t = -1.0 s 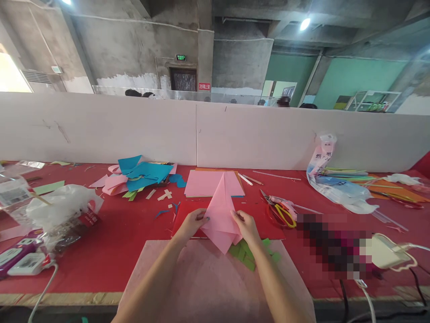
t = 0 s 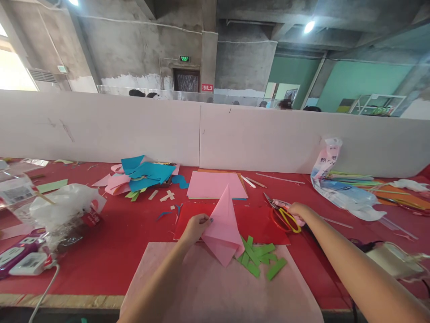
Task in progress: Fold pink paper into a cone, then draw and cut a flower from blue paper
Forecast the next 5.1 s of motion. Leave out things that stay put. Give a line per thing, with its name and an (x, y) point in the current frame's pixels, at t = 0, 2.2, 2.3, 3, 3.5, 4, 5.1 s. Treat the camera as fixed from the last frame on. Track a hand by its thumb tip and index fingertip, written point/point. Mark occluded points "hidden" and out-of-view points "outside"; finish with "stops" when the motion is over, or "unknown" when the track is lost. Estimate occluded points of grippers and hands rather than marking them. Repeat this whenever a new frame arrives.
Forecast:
folded pink paper cone: (222, 229) (218, 210) (220, 213) (217, 207) (217, 214) (229, 202) (221, 201)
red and yellow scissors: (280, 215) (250, 207) (251, 207) (244, 209) (239, 211) (250, 219) (253, 216)
left hand: (213, 219)/(211, 225) (214, 218)/(212, 213) (216, 219)/(217, 215) (208, 209)/(210, 212) (214, 216)/(220, 221) (223, 228)/(226, 222) (216, 215)/(219, 215)
right hand: (282, 205)/(285, 205) (240, 207)/(248, 212) (240, 207)/(247, 209) unknown

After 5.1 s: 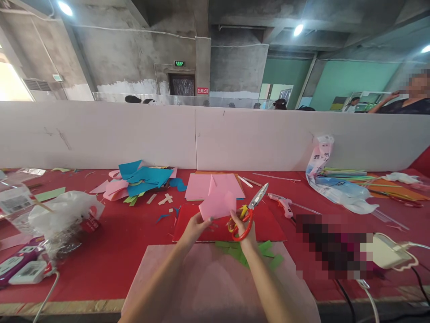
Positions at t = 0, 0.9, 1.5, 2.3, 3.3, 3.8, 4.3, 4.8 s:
left hand: (212, 216)/(215, 215) (212, 215)/(212, 216) (217, 223)/(214, 209) (215, 219)/(213, 210) (214, 218)/(211, 221) (216, 221)/(214, 222) (217, 220)/(215, 226) (218, 222)/(217, 224)
right hand: (232, 211)/(236, 213) (228, 213)/(232, 215) (232, 212)/(237, 215) (230, 212)/(232, 218) (221, 218)/(230, 220) (225, 216)/(230, 218) (230, 213)/(233, 215) (231, 212)/(234, 215)

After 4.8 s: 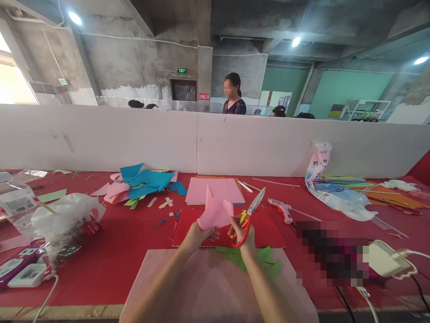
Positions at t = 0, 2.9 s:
folded pink paper cone: (215, 211) (197, 207)
red and yellow scissors: (246, 219) (232, 223)
left hand: (218, 226)/(217, 229) (199, 215)/(200, 214)
right hand: (231, 217)/(234, 219) (220, 226)/(227, 228)

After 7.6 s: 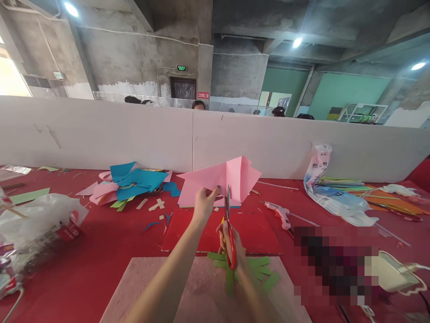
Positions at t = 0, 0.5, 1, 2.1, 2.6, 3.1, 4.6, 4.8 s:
left hand: (221, 185)/(220, 189) (220, 187)/(220, 188) (220, 187)/(219, 187) (220, 187)/(220, 187) (222, 187)/(221, 189) (222, 187)/(222, 191) (224, 197)/(224, 204) (225, 197)/(224, 205)

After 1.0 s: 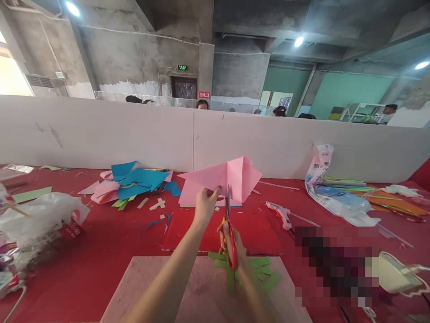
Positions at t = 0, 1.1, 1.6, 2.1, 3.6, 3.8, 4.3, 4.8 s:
left hand: (220, 186)/(219, 187) (221, 187)/(221, 187) (222, 187)/(221, 189) (223, 187)/(223, 191) (225, 197)/(224, 203) stops

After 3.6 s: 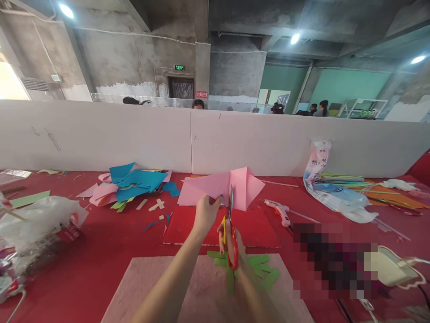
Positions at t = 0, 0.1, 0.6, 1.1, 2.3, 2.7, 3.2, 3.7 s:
folded pink paper cone: (214, 187) (213, 187) (214, 187) (213, 187) (212, 193) (211, 193) (214, 197) (213, 198)
left hand: (223, 196)/(222, 202) (223, 196)/(222, 204) (223, 196)/(223, 203) (223, 196)/(223, 201) (220, 205)/(219, 212) (220, 205)/(219, 212) (220, 210)/(220, 216) (220, 212)/(221, 218)
right hand: (225, 222)/(217, 227) (223, 225)/(218, 222) (222, 226)/(218, 222) (227, 222)/(220, 232) (226, 218)/(219, 233) (228, 221)/(219, 235) (223, 220)/(217, 230) (224, 220)/(221, 237)

